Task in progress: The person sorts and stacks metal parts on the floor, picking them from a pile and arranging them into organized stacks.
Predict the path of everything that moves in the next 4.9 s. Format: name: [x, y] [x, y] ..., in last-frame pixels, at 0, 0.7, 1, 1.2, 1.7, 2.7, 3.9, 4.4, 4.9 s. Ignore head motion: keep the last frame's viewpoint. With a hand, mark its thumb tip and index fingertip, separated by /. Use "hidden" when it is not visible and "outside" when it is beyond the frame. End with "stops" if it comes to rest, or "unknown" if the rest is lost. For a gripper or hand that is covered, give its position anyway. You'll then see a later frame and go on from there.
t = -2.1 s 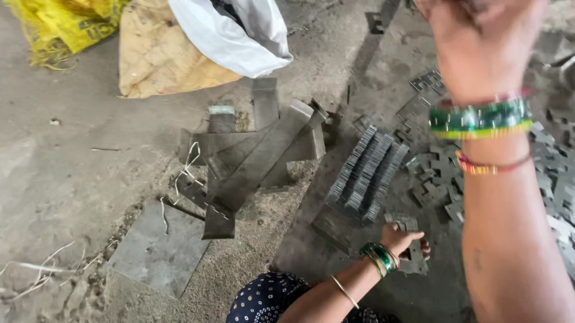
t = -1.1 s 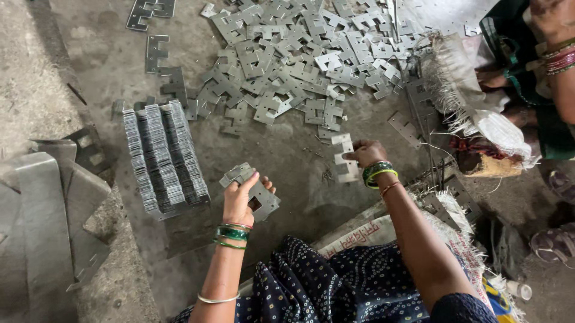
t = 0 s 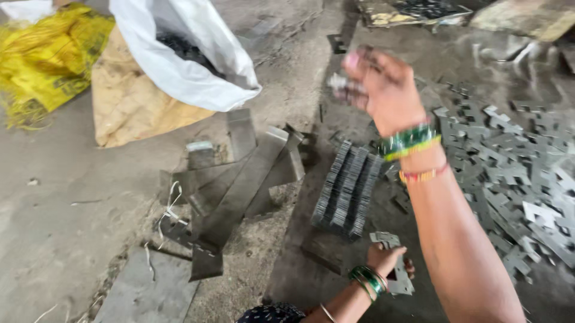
bunch of E-shaped metal plates: [393, 263] [383, 265] [387, 267] [393, 269] [410, 269] [411, 268] [401, 261] [402, 263] [407, 265]
long wire tongs: hidden hidden outside outside [452, 156] [429, 171] [504, 267] outside [545, 280]
left hand: [408, 244]/[403, 244] [395, 251]/[396, 256] [399, 252]/[399, 256] [406, 254]/[407, 260] [423, 253]/[418, 258] [423, 249]/[419, 251] [411, 246]/[407, 248] [413, 247]/[411, 250] [417, 249]/[417, 254]
right hand: [366, 78]/[364, 63] outside outside outside [455, 188]/[465, 174] [459, 208]/[458, 191] outside/[543, 297] outside outside/[553, 305]

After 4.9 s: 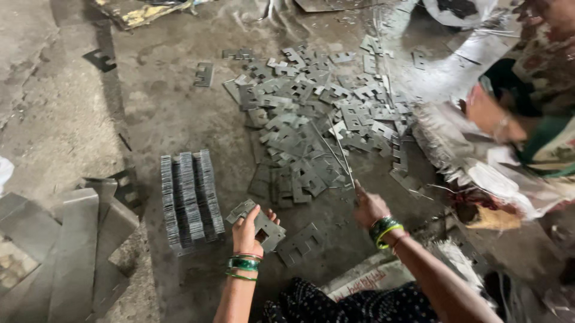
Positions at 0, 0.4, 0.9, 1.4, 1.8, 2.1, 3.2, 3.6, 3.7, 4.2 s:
bunch of E-shaped metal plates: [259, 225] [252, 229] [257, 226] [255, 228] [261, 223] [258, 227] [236, 245] [250, 246] [254, 245] [249, 236]
long wire tongs: [344, 163] [449, 200] [404, 176] [426, 159] [384, 180] [414, 216] [293, 138] [373, 203] [382, 200] [349, 181]
left hand: [257, 206]/[260, 210] [250, 208]/[253, 210] [254, 206]/[256, 208] [253, 207]/[255, 209] [261, 204]/[263, 206] [255, 208]/[258, 209] [233, 224]/[234, 227] [245, 224]/[248, 227] [247, 221]/[251, 225] [244, 216]/[248, 219]
right hand: [358, 200]/[357, 176] [457, 249]/[460, 232] [396, 212]/[394, 192] [408, 190]/[414, 177] [368, 220]/[375, 193] [410, 251]/[411, 229] [318, 172]/[308, 148] [400, 224]/[388, 203] [398, 220]/[391, 198] [309, 203]/[313, 191]

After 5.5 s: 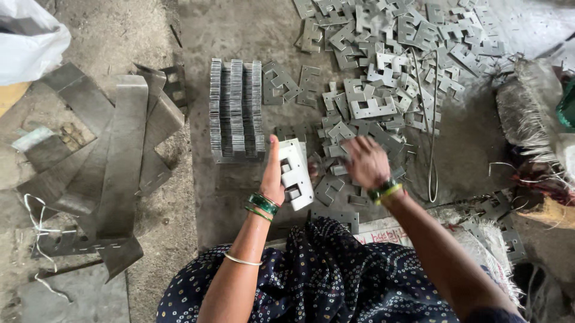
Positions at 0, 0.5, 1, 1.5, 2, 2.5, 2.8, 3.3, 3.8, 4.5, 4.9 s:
bunch of E-shaped metal plates: [294, 173] [290, 170] [292, 172] [292, 165] [280, 157] [280, 155] [284, 164] [280, 160] [266, 152] [274, 152] [273, 151]
left hand: [271, 136]/[300, 148] [266, 136]/[293, 147] [287, 139]/[298, 151] [288, 142]/[297, 145] [264, 132]/[286, 135] [239, 132]/[286, 138] [259, 131]/[292, 137] [284, 142]/[289, 142] [250, 128]/[264, 135] [235, 131]/[275, 130] [236, 134]/[276, 130]
right hand: [336, 159]/[341, 142] [342, 151]/[359, 133] [327, 152]/[353, 138] [319, 143]/[334, 142] [318, 146]/[320, 130] [318, 152]/[314, 143] [332, 147]/[316, 131] [314, 143]/[314, 127] [302, 134]/[290, 120] [297, 135]/[286, 112] [300, 134]/[295, 123]

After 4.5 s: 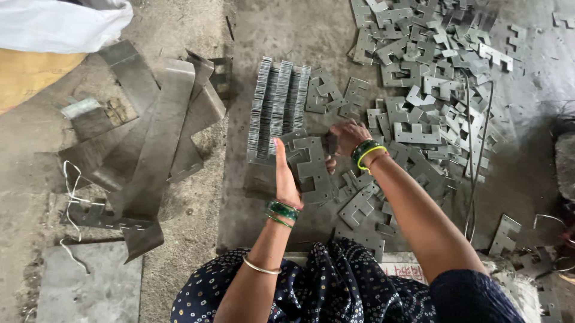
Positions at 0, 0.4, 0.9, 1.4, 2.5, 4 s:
bunch of E-shaped metal plates: [309, 169] [309, 169] [311, 175] [316, 187] [320, 182] [322, 184]
left hand: [274, 140]/[314, 146] [275, 145]/[316, 147] [278, 141]/[324, 157] [285, 144]/[321, 153] [282, 150]/[333, 160] [316, 156]/[325, 157]
right hand: [333, 152]/[326, 127] [336, 153]/[333, 139] [359, 178]/[336, 165] [353, 179]/[368, 157] [366, 214]/[354, 196] [375, 178]/[376, 170]

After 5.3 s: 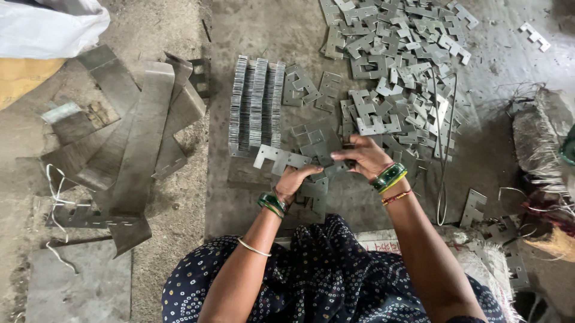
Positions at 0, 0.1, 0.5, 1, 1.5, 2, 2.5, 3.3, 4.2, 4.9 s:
bunch of E-shaped metal plates: [304, 172] [305, 172] [304, 173] [309, 174] [317, 181] [326, 182] [322, 189] [324, 178] [321, 189] [321, 185]
left hand: [321, 167]/[323, 168] [322, 167]/[326, 167] [320, 162]/[321, 157] [319, 165]/[325, 163] [333, 177]/[333, 171] [342, 182]/[338, 168] [333, 188]/[327, 172] [331, 182]/[320, 180] [317, 187]/[302, 135] [262, 220]/[271, 162]
right hand: [333, 153]/[334, 147] [334, 155]/[336, 148] [360, 171]/[361, 166] [368, 172]/[372, 167] [317, 151]/[319, 136] [289, 152]/[293, 133] [288, 160]/[290, 140] [340, 185]/[358, 151] [340, 203]/[342, 180] [335, 209]/[338, 180]

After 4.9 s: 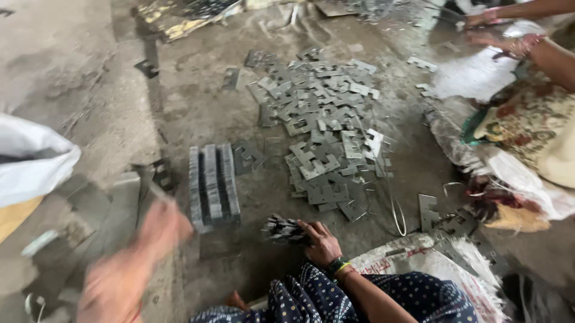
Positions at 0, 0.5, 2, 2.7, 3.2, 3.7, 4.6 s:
bunch of E-shaped metal plates: [287, 231] [284, 236] [291, 225] [288, 219] [290, 220] [288, 217] [253, 226]
left hand: [186, 265]/[193, 218] [270, 210]/[270, 203] [266, 202]/[267, 199] [224, 186]/[229, 187] [242, 186]/[243, 185] [228, 185]/[229, 186] [164, 187]/[169, 186]
right hand: [306, 249]/[299, 220] [303, 247]/[295, 225] [300, 237]/[303, 213] [289, 237]/[297, 216] [292, 232]/[299, 211] [301, 217]/[293, 191] [267, 237]/[258, 207]

